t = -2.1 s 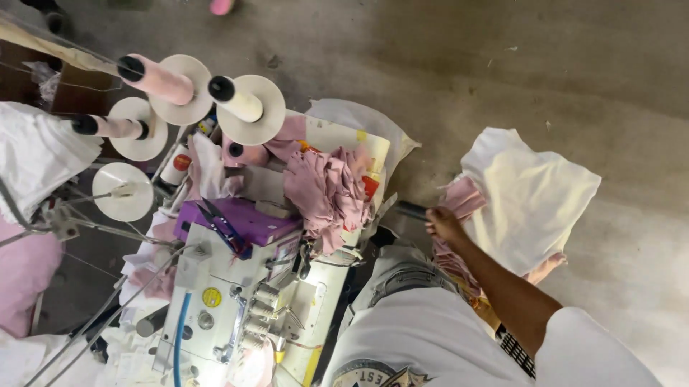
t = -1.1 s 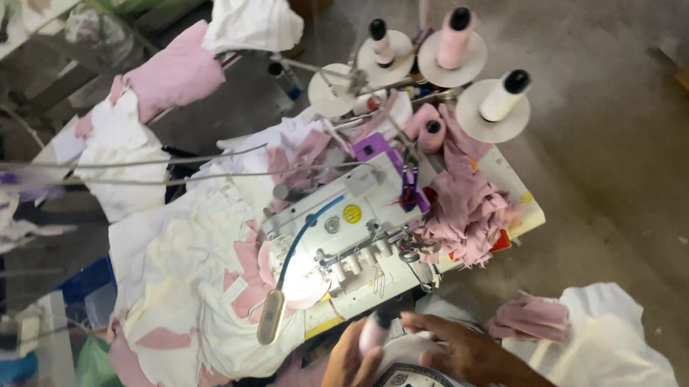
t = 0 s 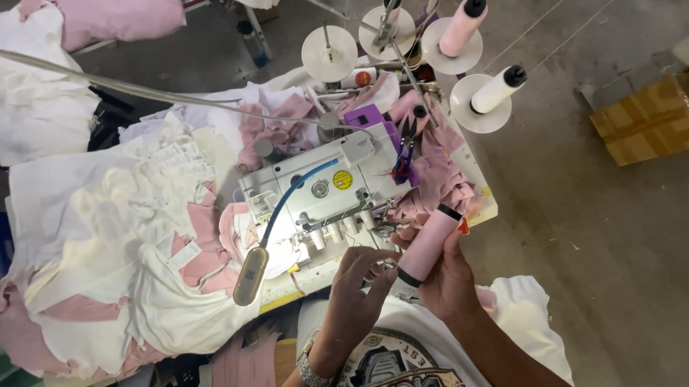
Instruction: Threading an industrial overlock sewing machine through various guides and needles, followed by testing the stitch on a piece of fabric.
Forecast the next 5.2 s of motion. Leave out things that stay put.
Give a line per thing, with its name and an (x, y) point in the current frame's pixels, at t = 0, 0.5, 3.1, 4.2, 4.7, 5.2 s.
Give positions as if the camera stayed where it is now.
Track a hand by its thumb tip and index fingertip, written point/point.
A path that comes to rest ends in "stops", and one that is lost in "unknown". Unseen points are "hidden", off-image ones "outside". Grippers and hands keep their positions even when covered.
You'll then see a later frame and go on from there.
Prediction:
pink thread spool with black core: (428, 246) (419, 262) (430, 263) (409, 259) (435, 253) (396, 236)
left hand: (396, 271)/(396, 256) (381, 271)/(379, 278) (382, 337)/(376, 304) (209, 226)/(205, 198) (403, 281)/(397, 265) (283, 305)/(298, 313)
right hand: (458, 235)/(421, 220) (423, 264)/(411, 237) (460, 249)/(421, 210) (411, 250)/(388, 216) (435, 258)/(415, 204) (422, 217)/(380, 175)

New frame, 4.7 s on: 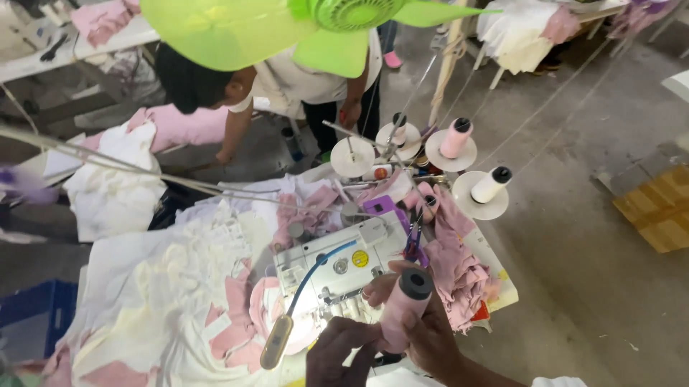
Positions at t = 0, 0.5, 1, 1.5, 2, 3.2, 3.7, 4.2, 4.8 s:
pink thread spool with black core: (404, 311) (380, 297) (337, 308) (315, 312) (318, 277) (283, 299) (273, 356) (328, 174) (357, 144)
left hand: (387, 341)/(381, 325) (283, 347)/(295, 359) (297, 342)/(299, 325) (214, 369)/(229, 378) (247, 310)/(247, 301) (164, 317)/(173, 320) unknown
right hand: (401, 313)/(390, 271) (392, 280)/(367, 249) (338, 310)/(344, 258) (313, 316)/(333, 280) (325, 276)/(341, 251) (287, 296)/(296, 270) (264, 373)/(259, 326) (325, 185)/(316, 163) (354, 140)/(360, 132)

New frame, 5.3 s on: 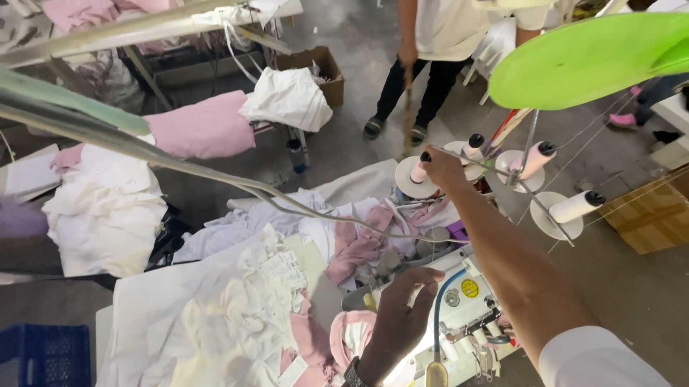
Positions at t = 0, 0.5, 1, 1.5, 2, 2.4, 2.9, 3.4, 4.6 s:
left hand: (432, 284)/(438, 279) (420, 257)/(434, 250) (414, 223)/(425, 209) (359, 254)/(364, 250) (388, 141)/(374, 117) (370, 154)/(374, 158) (376, 162)/(367, 135) (365, 149)/(364, 163) (359, 189)/(360, 183)
right hand: (423, 163)/(423, 154) (447, 205)/(429, 190) (416, 160)/(408, 167) (422, 79)/(420, 85) (387, 126)/(383, 127) (397, 127)/(394, 131) (383, 146)/(374, 126) (379, 161)/(372, 143) (409, 94)/(411, 101)

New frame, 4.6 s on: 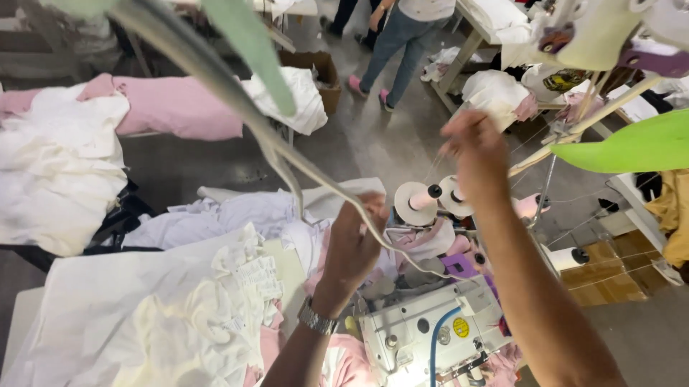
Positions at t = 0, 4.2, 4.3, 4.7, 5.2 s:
right hand: (454, 121)/(453, 129) (523, 61)/(517, 64) (528, 70)/(522, 74) (473, 133)/(472, 138) (474, 142)/(468, 144)

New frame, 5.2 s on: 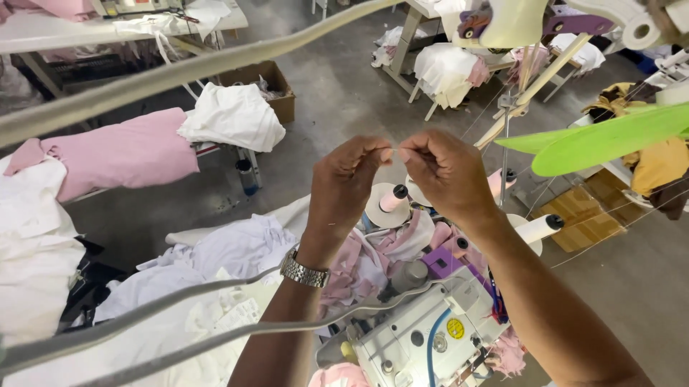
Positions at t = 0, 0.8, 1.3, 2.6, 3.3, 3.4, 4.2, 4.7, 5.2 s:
left hand: (386, 150)/(393, 144) (397, 83)/(399, 73) (452, 38)/(458, 23) (448, 39)/(441, 50) (450, 28)/(456, 17) (442, 31)/(446, 23) (413, 55)/(416, 67) (376, 149)/(382, 151) (411, 167)/(411, 165)
right hand: (409, 150)/(404, 152) (472, 65)/(471, 68) (486, 48)/(482, 50) (476, 40)/(475, 43) (463, 31)/(468, 39) (464, 36)/(467, 34) (483, 75)/(484, 76) (460, 110)/(450, 116) (440, 118)/(430, 124)

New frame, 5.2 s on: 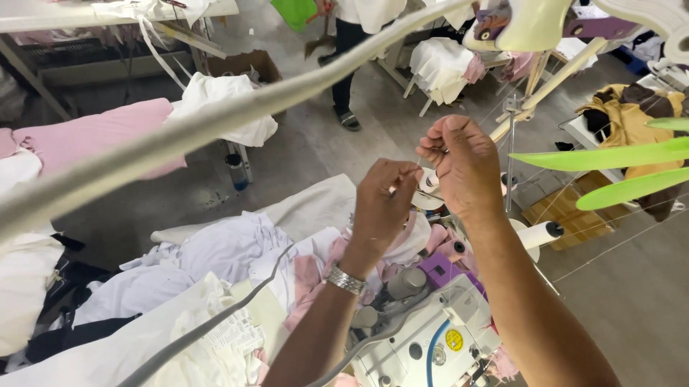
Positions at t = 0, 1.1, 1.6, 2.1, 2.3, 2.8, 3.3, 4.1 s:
left hand: (419, 174)/(419, 171) (404, 160)/(414, 161) (415, 98)/(421, 91) (481, 48)/(487, 21) (464, 44)/(476, 44) (463, 38)/(477, 3) (461, 38)/(479, 3) (446, 33)/(459, 33)
right hand: (451, 123)/(440, 128) (424, 162)/(422, 157) (473, 95)/(469, 98) (512, 47)/(514, 49) (505, 41)/(510, 44) (495, 31)/(499, 42) (485, 26)/(490, 38) (471, 27)/(485, 29)

